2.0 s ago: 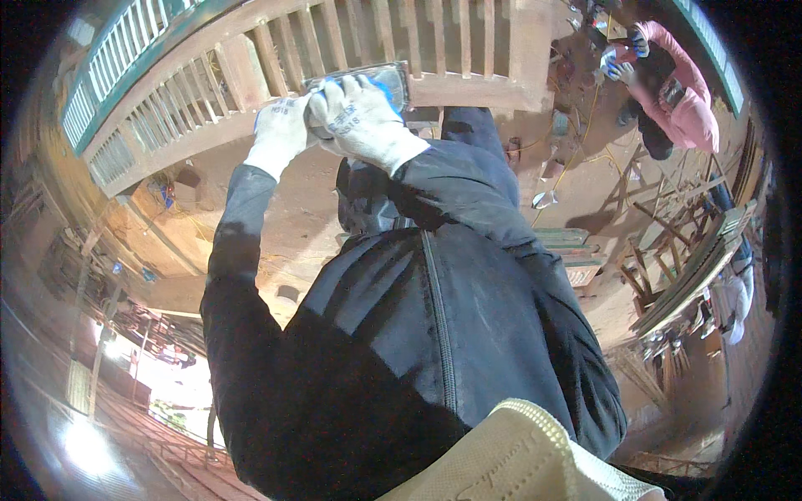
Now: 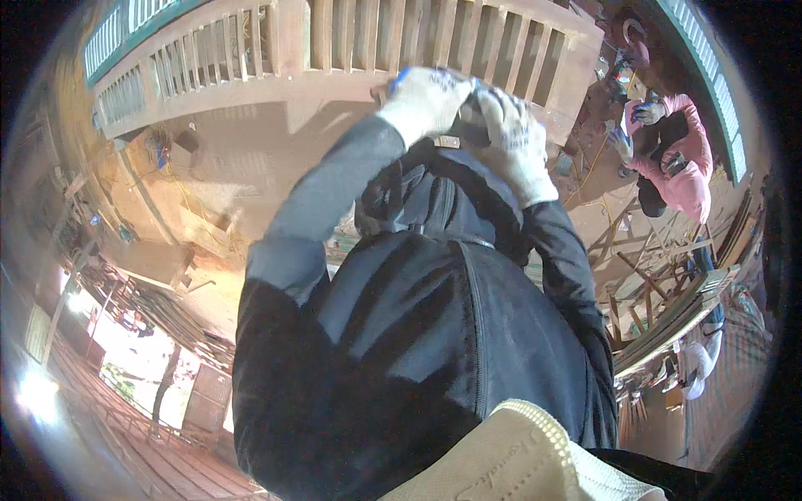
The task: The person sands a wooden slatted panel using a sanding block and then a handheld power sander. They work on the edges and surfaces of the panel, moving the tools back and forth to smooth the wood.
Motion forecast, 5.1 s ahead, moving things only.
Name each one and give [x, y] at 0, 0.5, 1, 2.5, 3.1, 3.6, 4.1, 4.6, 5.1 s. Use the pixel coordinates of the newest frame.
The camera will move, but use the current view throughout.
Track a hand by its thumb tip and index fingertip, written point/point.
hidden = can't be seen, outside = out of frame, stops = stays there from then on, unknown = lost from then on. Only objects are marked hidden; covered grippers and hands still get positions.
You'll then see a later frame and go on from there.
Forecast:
dark handheld power sander: [466, 113] [462, 111] outside [348, 59] [313, 9] outside [612, 43] outside [496, 15]
left hand: [452, 97]/[460, 84] [445, 103]/[460, 83] outside [333, 52]/[352, 34] [301, 4]/outside outside [590, 22]/[588, 19] outside [470, 19]/outside
right hand: [468, 134]/[478, 91] [459, 132]/[468, 90] outside [346, 73]/[344, 37] [313, 21]/outside outside [593, 47]/[620, 22] outside [497, 27]/[512, 3]

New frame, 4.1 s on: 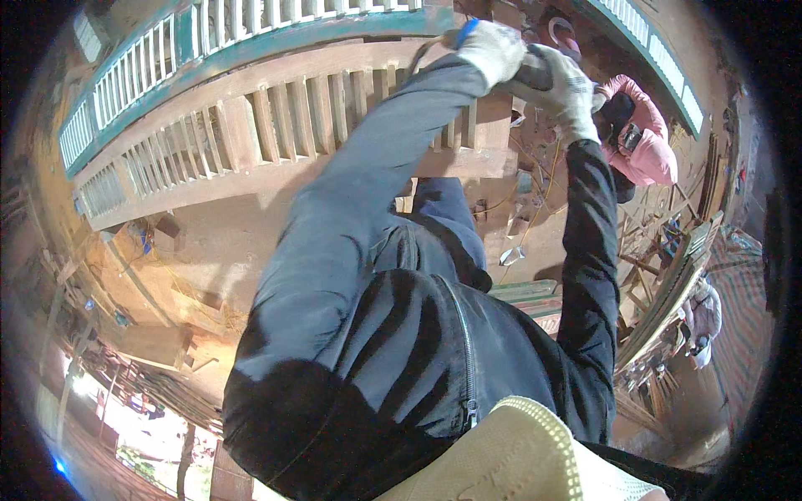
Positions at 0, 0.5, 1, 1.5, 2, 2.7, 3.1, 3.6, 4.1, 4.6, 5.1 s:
dark handheld power sander: [529, 66] [358, 51] [414, 79] [391, 111] [428, 129] [401, 124] [401, 117] [385, 118] [392, 94] [393, 69] [392, 160]
left hand: [505, 52]/[503, 49] [346, 52]/[357, 23] [393, 89]/[393, 63] [364, 113]/[377, 84] [413, 115]/[422, 108] [388, 114]/[414, 119] [397, 104]/[405, 106] [368, 96]/[367, 97] [377, 76]/[387, 77] [380, 54]/[383, 50] [377, 158]/[389, 134]
right hand: [510, 80]/[532, 43] [358, 68]/[365, 41] [415, 94]/[423, 65] [392, 123]/[401, 82] [420, 144]/[448, 108] [380, 167]/[416, 123] [381, 148]/[433, 106] [356, 148]/[402, 99] [368, 126]/[418, 88] [372, 101]/[416, 69] [381, 178]/[398, 144]

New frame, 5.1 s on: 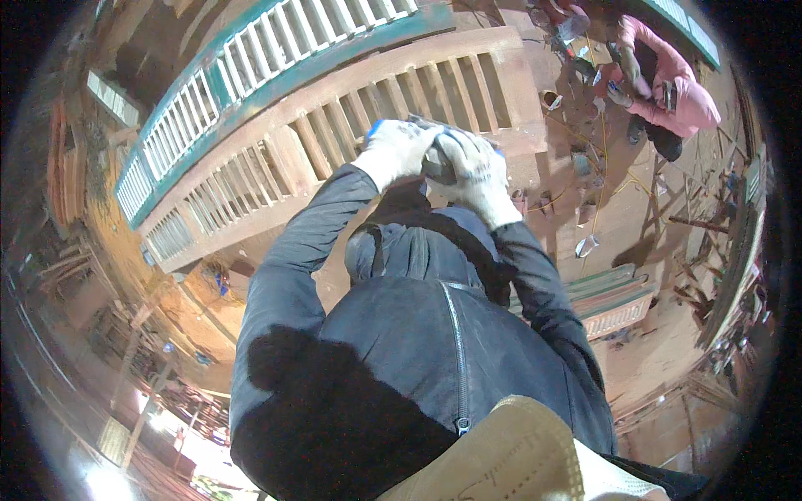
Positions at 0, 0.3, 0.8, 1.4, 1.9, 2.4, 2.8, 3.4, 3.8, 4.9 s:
dark handheld power sander: [437, 155] [349, 88] [476, 60] [524, 130] [508, 27] [487, 93] [490, 81] [539, 145] [522, 43] [520, 63]
left hand: [424, 157]/[430, 134] [343, 101]/[333, 82] [455, 63]/[451, 44] [500, 127]/[501, 106] [499, 65]/[481, 51] [496, 128]/[468, 114] [507, 107]/[468, 86] [575, 188]/[554, 173] [573, 67]/[518, 52] [562, 87]/[503, 74]
right hand: [430, 173]/[437, 136] [360, 100]/[342, 71] [475, 75]/[468, 34] [524, 148]/[522, 103] [501, 29]/outside [487, 90]/[483, 69] [492, 71]/[476, 52] [538, 152]/[536, 119] [509, 24]/outside [506, 46]/[498, 16]

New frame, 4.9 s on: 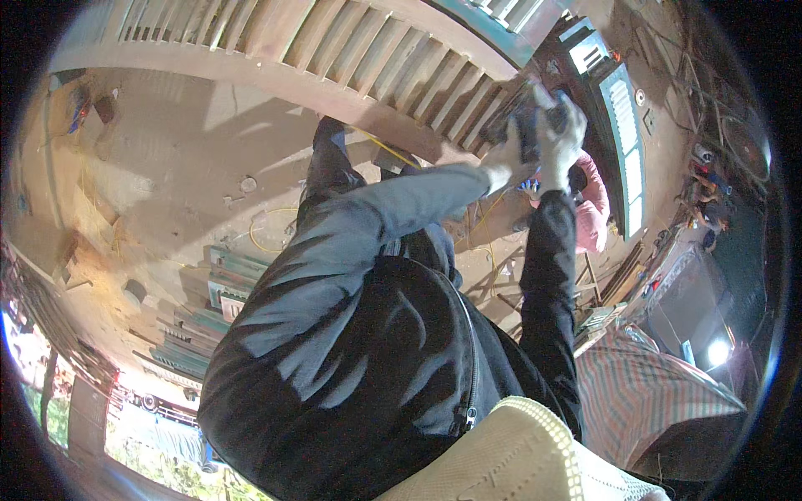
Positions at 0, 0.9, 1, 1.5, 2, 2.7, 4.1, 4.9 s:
dark handheld power sander: [529, 125] [467, 113] [463, 110] [454, 126] [467, 73] [346, 41] [361, 44] [256, 61]
left hand: [540, 165]/[501, 117] [480, 166]/[435, 122] [477, 164]/[433, 120] [470, 175]/[422, 125] [481, 109]/[428, 64] [405, 50]/[380, 50] [390, 91]/[347, 57] [261, 107]/[249, 79]
right hand: [535, 109]/[555, 91] [473, 103]/[505, 81] [471, 102]/[505, 80] [455, 117]/[492, 95] [460, 46]/[493, 28] [328, 20]/outside [364, 26]/outside [214, 65]/[256, 15]

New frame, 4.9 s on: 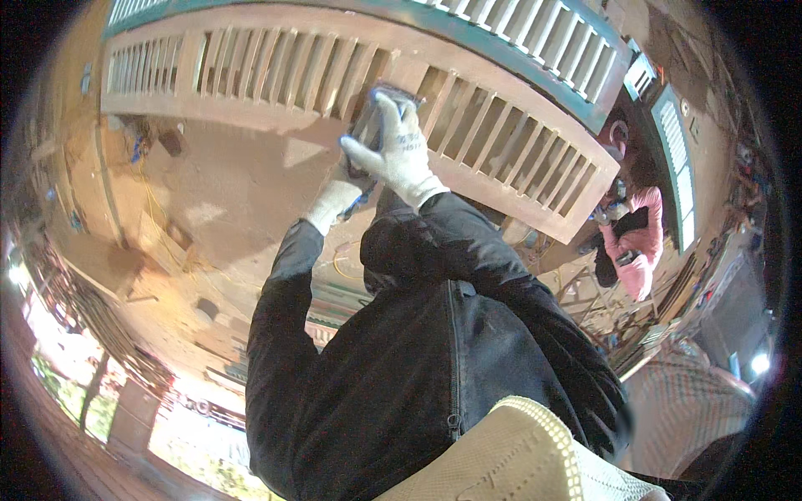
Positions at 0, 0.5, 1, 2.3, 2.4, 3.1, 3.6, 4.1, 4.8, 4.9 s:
dark handheld power sander: [376, 132] [471, 63] [577, 150] [620, 189] [609, 175] [449, 167] [509, 129] [519, 202] [569, 120] [577, 120]
left hand: [380, 172]/[359, 139] [446, 58]/[449, 50] [562, 124]/[566, 116] [612, 172]/[609, 165] [603, 159]/[601, 155] [430, 153]/[446, 138] [495, 110]/[504, 102] [506, 185]/[511, 172] [560, 93]/[555, 89] [560, 91]/[555, 86]
right hand: [346, 141]/[380, 91] [470, 87]/[493, 45] [560, 160]/[582, 127] [610, 197]/[631, 172] [601, 186]/[622, 159] [447, 184]/[470, 149] [499, 145]/[523, 113] [507, 217]/[535, 186] [567, 131]/[591, 112] [576, 134]/[600, 112]

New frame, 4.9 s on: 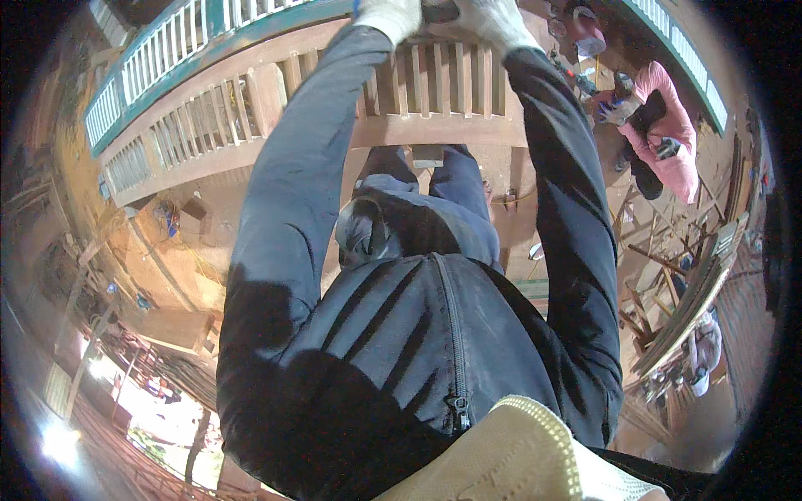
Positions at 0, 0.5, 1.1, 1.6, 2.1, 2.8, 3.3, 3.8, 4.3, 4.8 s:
dark handheld power sander: [439, 10] [490, 150] [521, 4] [426, 137] [283, 50] [390, 85] [413, 123] [422, 182] [396, 179] [359, 176]
bare wooden slatted panel: [197, 123] [197, 123] [197, 123] [197, 123] [197, 123] [197, 123] [197, 123] [220, 119] [196, 135] [177, 145]
left hand: outside [470, 151]/[482, 131] [499, 2]/outside [416, 140]/[413, 139] [279, 59]/[281, 58] [421, 135]/[404, 117] [243, 167]/[259, 164] [223, 159]/[225, 145] [207, 176]/[211, 159] [152, 202]/[163, 182]
right hand: [429, 23]/outside [487, 177]/[498, 138] [514, 24]/outside [422, 160]/[410, 120] [288, 67]/[263, 38] [388, 98]/[390, 90] [419, 146]/[429, 140] [416, 214]/[434, 197] [393, 229]/[412, 206] [338, 215]/[369, 203]

